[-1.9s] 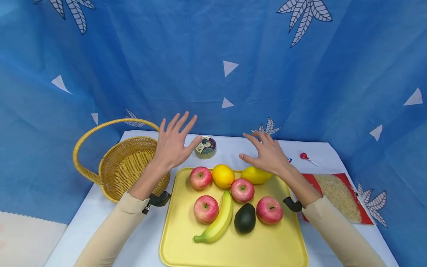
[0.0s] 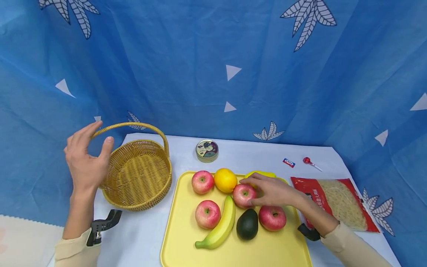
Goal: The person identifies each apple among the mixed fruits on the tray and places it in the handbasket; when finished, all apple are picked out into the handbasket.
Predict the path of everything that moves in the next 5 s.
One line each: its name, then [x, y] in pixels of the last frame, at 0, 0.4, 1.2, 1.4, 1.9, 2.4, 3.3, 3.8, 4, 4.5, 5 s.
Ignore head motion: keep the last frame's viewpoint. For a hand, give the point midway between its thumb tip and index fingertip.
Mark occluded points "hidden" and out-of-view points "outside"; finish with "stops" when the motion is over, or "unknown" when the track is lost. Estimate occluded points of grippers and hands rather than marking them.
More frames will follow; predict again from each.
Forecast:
red apple: [244, 196] [244, 196] [244, 196] [245, 196] [244, 196] [244, 196] [244, 195] [242, 193] [241, 192] [236, 190] [233, 187]
left hand: [101, 130] [94, 133] [84, 140] [83, 141] stops
right hand: [243, 196] [243, 198] [242, 199] [242, 199] [241, 199] [241, 199] [242, 198] [239, 196] [238, 195] [233, 194] [229, 190]

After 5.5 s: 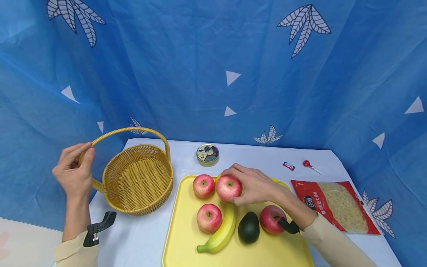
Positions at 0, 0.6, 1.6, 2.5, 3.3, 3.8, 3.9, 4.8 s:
red apple: [229, 188] [223, 185] [213, 181] [204, 176] [186, 175] [173, 175] [171, 175] [151, 181]
right hand: [226, 190] [219, 188] [209, 183] [200, 176] [180, 177] [168, 177] [164, 177] [144, 184]

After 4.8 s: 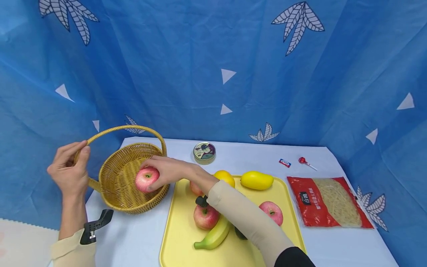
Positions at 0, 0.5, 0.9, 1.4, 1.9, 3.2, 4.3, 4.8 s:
red apple: [147, 179] [144, 184] [142, 187] [140, 189] stops
right hand: [141, 182] [137, 186] [135, 189] [133, 193] [132, 192] [133, 192] [134, 188] [138, 188]

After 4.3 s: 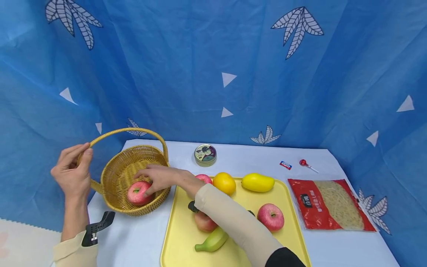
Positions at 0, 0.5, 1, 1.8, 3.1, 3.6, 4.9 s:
right hand: [136, 189] [139, 189] [143, 193] [165, 195] [206, 193] [222, 194] [255, 209]

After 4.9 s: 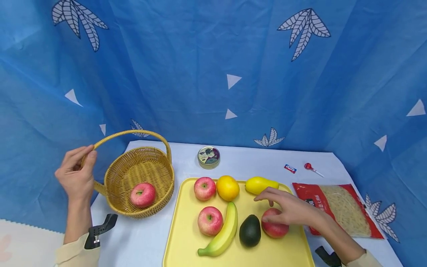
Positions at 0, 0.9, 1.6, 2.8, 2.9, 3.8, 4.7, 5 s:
red apple: [275, 223] [275, 223] [275, 223] [273, 222] [273, 222] [273, 220] [269, 217] [269, 216]
right hand: [259, 213] [272, 219] [273, 225] [270, 225] [270, 225] [271, 222] [268, 220] [266, 218]

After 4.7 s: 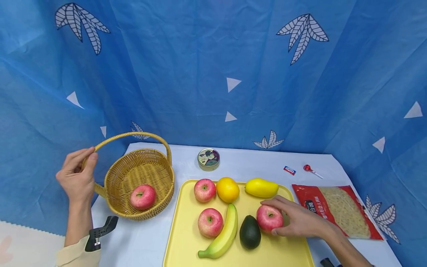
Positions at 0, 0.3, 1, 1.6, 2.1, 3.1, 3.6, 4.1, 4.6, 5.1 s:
red apple: [270, 218] [269, 216] [265, 212] [262, 210] [259, 208] [250, 205] [246, 204] [242, 202] [237, 200] [234, 201]
right hand: [267, 221] [266, 220] [262, 216] [258, 213] [255, 210] [247, 207] [242, 207] [238, 204] [234, 204] [231, 205]

